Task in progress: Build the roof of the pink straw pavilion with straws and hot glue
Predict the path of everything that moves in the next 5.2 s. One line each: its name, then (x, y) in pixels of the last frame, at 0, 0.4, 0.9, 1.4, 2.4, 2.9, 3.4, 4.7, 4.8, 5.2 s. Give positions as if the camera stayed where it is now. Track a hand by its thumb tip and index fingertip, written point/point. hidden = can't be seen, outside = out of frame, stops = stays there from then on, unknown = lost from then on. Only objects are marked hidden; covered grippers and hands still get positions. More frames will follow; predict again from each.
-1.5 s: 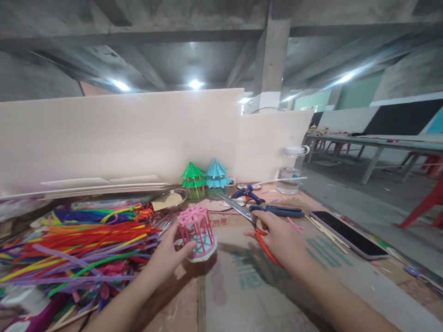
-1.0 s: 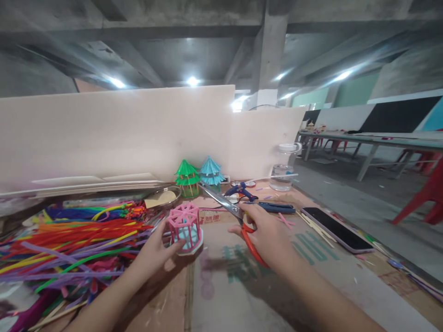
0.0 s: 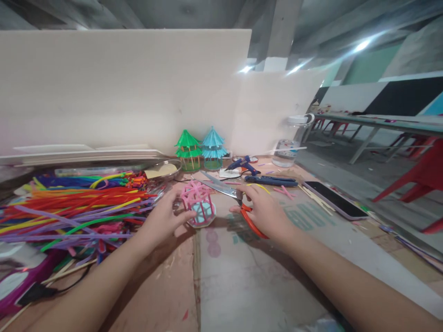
pink straw pavilion: (198, 203) (196, 203) (186, 190) (187, 190) (188, 192) (189, 194) (191, 196) (192, 200) stops
left hand: (194, 209)/(191, 198) (198, 216)/(195, 189) (187, 205)/(187, 187) (186, 205)/(185, 187) (190, 203)/(185, 183) (192, 202)/(187, 186) (189, 203)/(186, 188) stops
right hand: (229, 203)/(233, 190) (230, 203)/(233, 189) (227, 208)/(229, 192) (227, 210)/(229, 194) (229, 208)/(230, 191) (227, 206)/(230, 189) (228, 207)/(230, 188) (226, 211)/(231, 194) stops

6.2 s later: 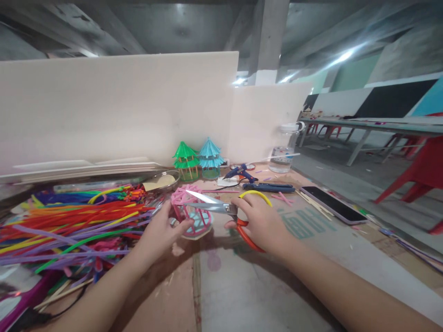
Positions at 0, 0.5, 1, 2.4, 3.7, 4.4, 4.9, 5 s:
pink straw pavilion: (191, 212) (195, 212) (198, 217) (203, 223) (198, 216) (199, 221) (202, 224) (202, 225)
left hand: (192, 217)/(187, 200) (190, 213)/(192, 201) (198, 217)/(197, 209) (198, 217)/(200, 212) (197, 217)/(195, 216) (199, 218)/(197, 218) (202, 220)/(200, 218) (202, 222)/(198, 219)

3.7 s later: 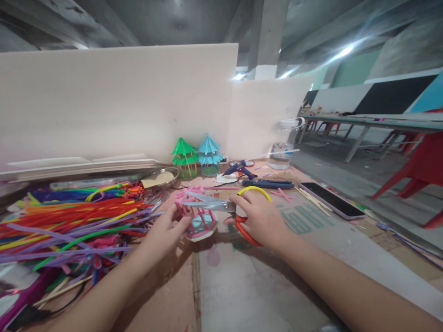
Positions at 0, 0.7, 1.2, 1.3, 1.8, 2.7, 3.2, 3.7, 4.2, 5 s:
pink straw pavilion: (197, 213) (198, 218) (201, 221) (201, 221) (198, 217) (187, 210) (186, 204) (183, 201) (183, 199) (180, 198)
orange and yellow handled scissors: (230, 207) (230, 206) (230, 206) (230, 206) (232, 204) (237, 197) (234, 199) (231, 204) stops
left hand: (196, 213)/(194, 212) (198, 215)/(196, 215) (200, 217)/(198, 215) (201, 218)/(197, 216) (196, 214)/(194, 215) (186, 219)/(181, 201) (186, 211)/(179, 199) (186, 208)/(174, 194) (186, 210)/(172, 194) (182, 209)/(167, 191)
right hand: (224, 216)/(229, 202) (224, 215)/(228, 199) (224, 215)/(229, 201) (224, 214)/(229, 202) (226, 213)/(229, 200) (230, 206)/(235, 196) (226, 210)/(230, 195) (226, 213)/(227, 199) (223, 216)/(227, 202) (222, 218)/(227, 205)

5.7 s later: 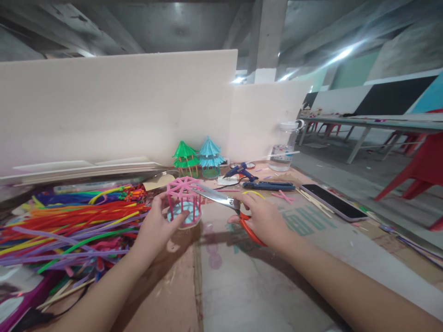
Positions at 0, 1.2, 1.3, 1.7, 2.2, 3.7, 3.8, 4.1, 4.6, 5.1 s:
pink straw pavilion: (184, 202) (198, 218) (198, 218) (199, 220) (199, 221) (199, 222) (198, 221) (194, 210) (198, 217) (200, 224)
orange and yellow handled scissors: (234, 204) (233, 205) (232, 206) (232, 205) (233, 207) (233, 207) (238, 202) (244, 199) (244, 201) (242, 194)
left hand: (186, 208)/(174, 197) (199, 214)/(193, 207) (199, 214)/(194, 206) (200, 216)/(196, 204) (200, 215)/(196, 206) (201, 217)/(195, 207) (200, 217)/(195, 205) (194, 215)/(184, 197) (198, 227)/(195, 208) (194, 238)/(199, 214)
right hand: (226, 215)/(229, 199) (226, 217)/(229, 202) (225, 216)/(230, 203) (225, 216)/(229, 200) (225, 218)/(228, 202) (226, 218)/(230, 203) (230, 210)/(233, 198) (248, 206)/(242, 193) (247, 208)/(242, 195) (241, 208)/(239, 192)

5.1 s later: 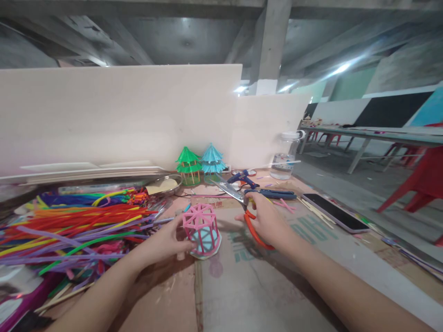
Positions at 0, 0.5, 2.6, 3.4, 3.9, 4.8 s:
pink straw pavilion: (202, 231) (204, 235) (197, 215) (203, 217) (205, 218) (203, 225)
orange and yellow handled scissors: (245, 201) (246, 201) (244, 212) stops
left hand: (196, 245)/(201, 219) (202, 256)/(211, 226) (199, 228)/(204, 208) unknown
right hand: (243, 215)/(242, 199) (240, 214)/(242, 200) (225, 215)/(221, 215) (210, 234)/(206, 235) (212, 230)/(208, 235) (219, 225)/(211, 224)

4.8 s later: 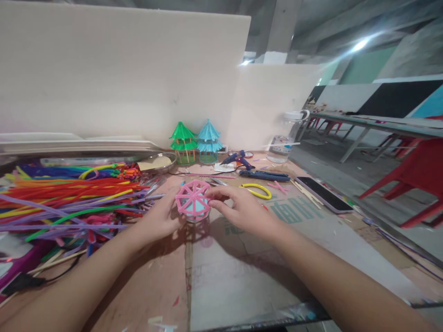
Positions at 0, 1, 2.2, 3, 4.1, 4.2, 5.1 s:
pink straw pavilion: (193, 201) (200, 204) (200, 209) (200, 204) (196, 196) (196, 197) (196, 193)
left hand: (197, 213)/(200, 189) (200, 213)/(197, 192) (196, 209)/(195, 192) (197, 211)/(195, 191) (192, 209)/(191, 186) (192, 208)/(190, 186) (190, 204)/(191, 183)
right hand: (209, 202)/(202, 200) (217, 190)/(208, 189) (218, 191)/(207, 186) (219, 189)/(206, 186) (204, 201)/(200, 201) (206, 200)/(200, 201) (210, 201)/(203, 206)

